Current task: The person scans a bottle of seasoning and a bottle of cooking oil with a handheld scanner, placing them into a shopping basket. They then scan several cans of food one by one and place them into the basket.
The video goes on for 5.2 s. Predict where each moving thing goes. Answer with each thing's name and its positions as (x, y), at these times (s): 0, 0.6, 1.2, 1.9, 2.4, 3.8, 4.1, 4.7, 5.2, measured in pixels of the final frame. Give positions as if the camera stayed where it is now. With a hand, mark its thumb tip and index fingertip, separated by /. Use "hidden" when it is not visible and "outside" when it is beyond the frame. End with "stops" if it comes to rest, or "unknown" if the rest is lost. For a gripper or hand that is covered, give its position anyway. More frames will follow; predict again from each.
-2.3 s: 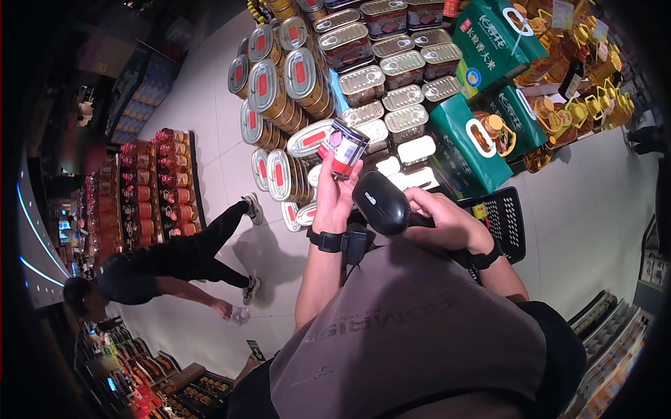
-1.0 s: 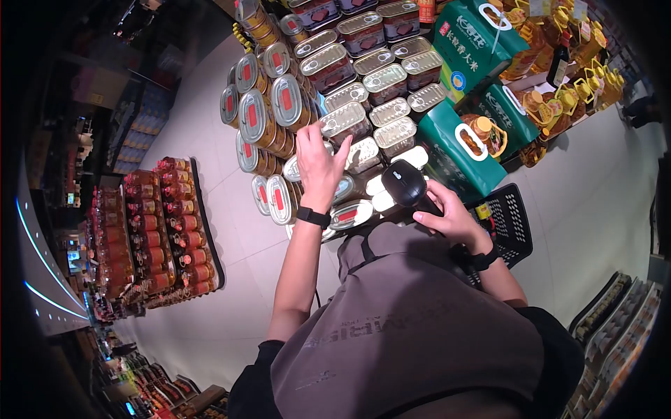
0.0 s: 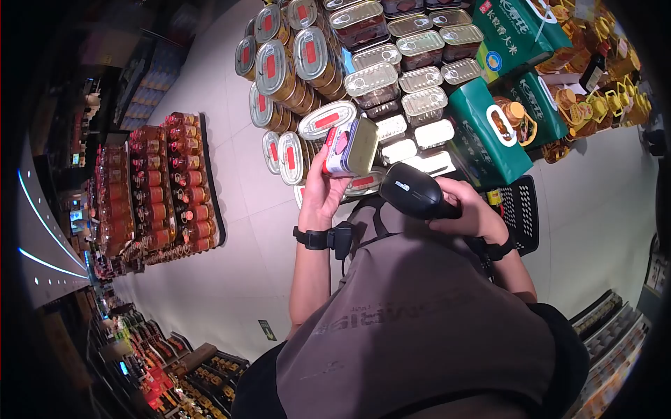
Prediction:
black handheld barcode scanner: (413, 192) (406, 177) (400, 195) (398, 174) (425, 163) (456, 152) (458, 152) (468, 174) (431, 179)
rectangular luncheon meat can: (351, 148) (352, 156) (352, 158) (351, 152) (374, 135) (381, 119) stops
rectangular luncheon meat can: (425, 103) (425, 103) (425, 103) (425, 103) (425, 103) (425, 103) (441, 110) (391, 116) (380, 146)
left hand: (323, 145)/(339, 141) (349, 177)/(334, 148) (327, 152)/(340, 149) (333, 155)/(349, 152) (373, 148)/(353, 113) (442, 123)/(447, 89) (443, 130)/(457, 102) (374, 109)/(372, 93) (358, 141)/(374, 136)
right hand: (431, 230)/(422, 198) (425, 218)/(411, 185) (425, 229)/(416, 202) (416, 211)/(404, 182) (439, 196)/(430, 170) (462, 182)/(456, 161) (464, 183)/(459, 165) (476, 210)/(467, 175) (445, 221)/(435, 184)

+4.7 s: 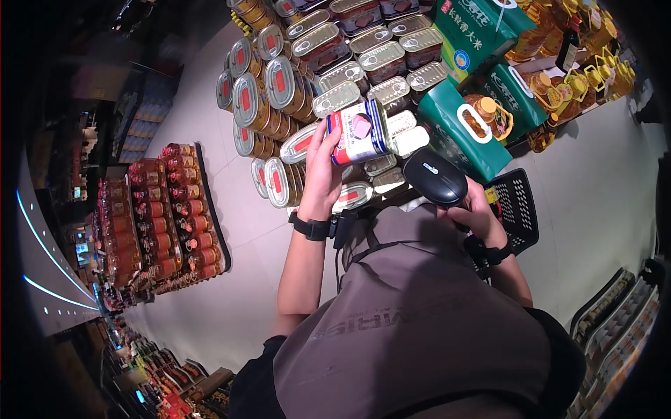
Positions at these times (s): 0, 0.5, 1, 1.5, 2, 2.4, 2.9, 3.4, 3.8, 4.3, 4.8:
black handheld barcode scanner: (435, 178) (396, 189) (417, 178) (445, 170) (440, 161) (427, 167) (408, 171) (402, 182) (388, 185) (376, 204) (369, 227)
rectangular luncheon meat can: (359, 132) (353, 162) (370, 144) (397, 111) (401, 115) (399, 112) (392, 115) stops
oval fish can with yellow label: (324, 172) (324, 172) (324, 172) (324, 172) (324, 172) (324, 172) (329, 171) (321, 178) (328, 189) (334, 189) (338, 195)
left hand: (336, 129)/(336, 113) (329, 161)/(344, 153) (360, 140)/(354, 133) (398, 126)/(395, 90) (400, 128)/(403, 101) (402, 135)/(399, 112) (335, 184)/(316, 163) (327, 183)/(310, 179) (313, 184)/(333, 182) (323, 184)/(348, 185) (327, 191)/(350, 188)
right hand: (446, 213)/(435, 179) (414, 227)/(401, 193) (428, 215)/(424, 178) (451, 201)/(448, 174) (447, 189)/(442, 169) (435, 193)/(433, 175) (419, 197)/(418, 183) (411, 206)/(413, 195) (402, 210)/(396, 191) (394, 229)/(387, 209) (390, 247)/(385, 227)

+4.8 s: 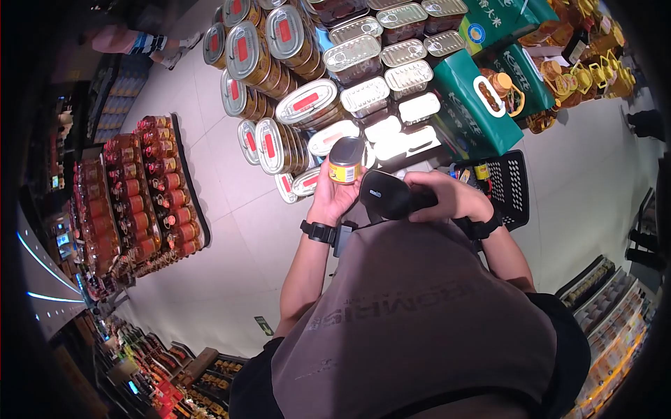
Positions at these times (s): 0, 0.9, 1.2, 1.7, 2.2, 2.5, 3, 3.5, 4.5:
black handheld barcode scanner: (388, 196) (413, 176) (415, 173) (421, 168) (399, 180) (369, 196) (384, 163) (387, 159) (331, 181)
oval fish can with yellow label: (347, 159) (337, 138) (337, 136) (331, 136) stops
oval fish can with yellow label: (270, 146) (270, 146) (270, 146) (270, 143) (271, 175) (296, 169) (328, 166) (310, 165) (266, 140)
left hand: (330, 155)/(355, 153) (330, 156)/(320, 125) (337, 154)/(323, 128) (286, 144)/(253, 136) (251, 175)/(267, 162) (277, 172)/(300, 158) (337, 179)/(312, 156) (324, 178)/(293, 158) (280, 147)/(248, 135)
right hand: (412, 219)/(406, 197) (428, 200)/(422, 177) (431, 201)/(428, 181) (432, 189)/(436, 180) (417, 200)/(420, 186) (399, 217)/(391, 197) (410, 187)/(392, 166) (416, 173)/(396, 168) (337, 205)/(336, 190)

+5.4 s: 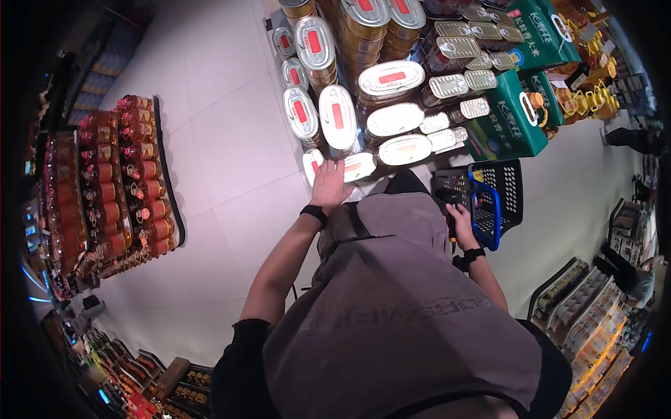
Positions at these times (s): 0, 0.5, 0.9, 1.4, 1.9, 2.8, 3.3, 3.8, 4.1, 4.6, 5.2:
black handheld barcode scanner: (449, 199) (455, 200) (418, 181) (371, 193) (389, 212) (397, 215) (435, 186) (436, 192) (433, 185) (432, 188) (466, 178)
oval fish can with yellow label: (358, 168) (349, 176) (302, 180) (300, 187) (289, 158) (316, 173) (362, 172) (359, 167) (358, 167) (358, 167) (352, 168)
left hand: (350, 186)/(341, 162) (342, 193)/(331, 162) (279, 190)/(308, 176) (319, 198)/(273, 179) (317, 177)/(269, 156) (299, 173)/(325, 169) (348, 190)/(358, 161) (350, 185)/(355, 156) (346, 185)/(349, 159) (341, 183)/(347, 167) (344, 193)/(346, 170)
right hand: (448, 204)/(448, 207) (454, 210)/(454, 211) (432, 210)/(419, 186) (398, 234)/(377, 197) (413, 257)/(390, 208) (417, 255)/(413, 223) (439, 211)/(439, 195) (439, 216)/(440, 203) (436, 208)/(439, 197) (434, 212)/(437, 201) (454, 197)/(463, 186)

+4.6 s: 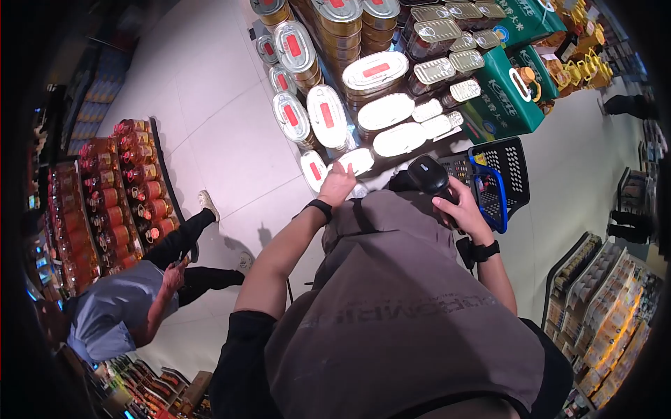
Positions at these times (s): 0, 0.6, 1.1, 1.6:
black handheld barcode scanner: (429, 176) (463, 162) (465, 171) (488, 179)
left hand: (340, 182)/(345, 165) (344, 191)/(344, 168) (382, 173)/(376, 148) (426, 153)/(435, 128)
right hand: (433, 200)/(436, 189) (453, 183)/(461, 170) (451, 187)/(459, 179) (480, 192)/(487, 182)

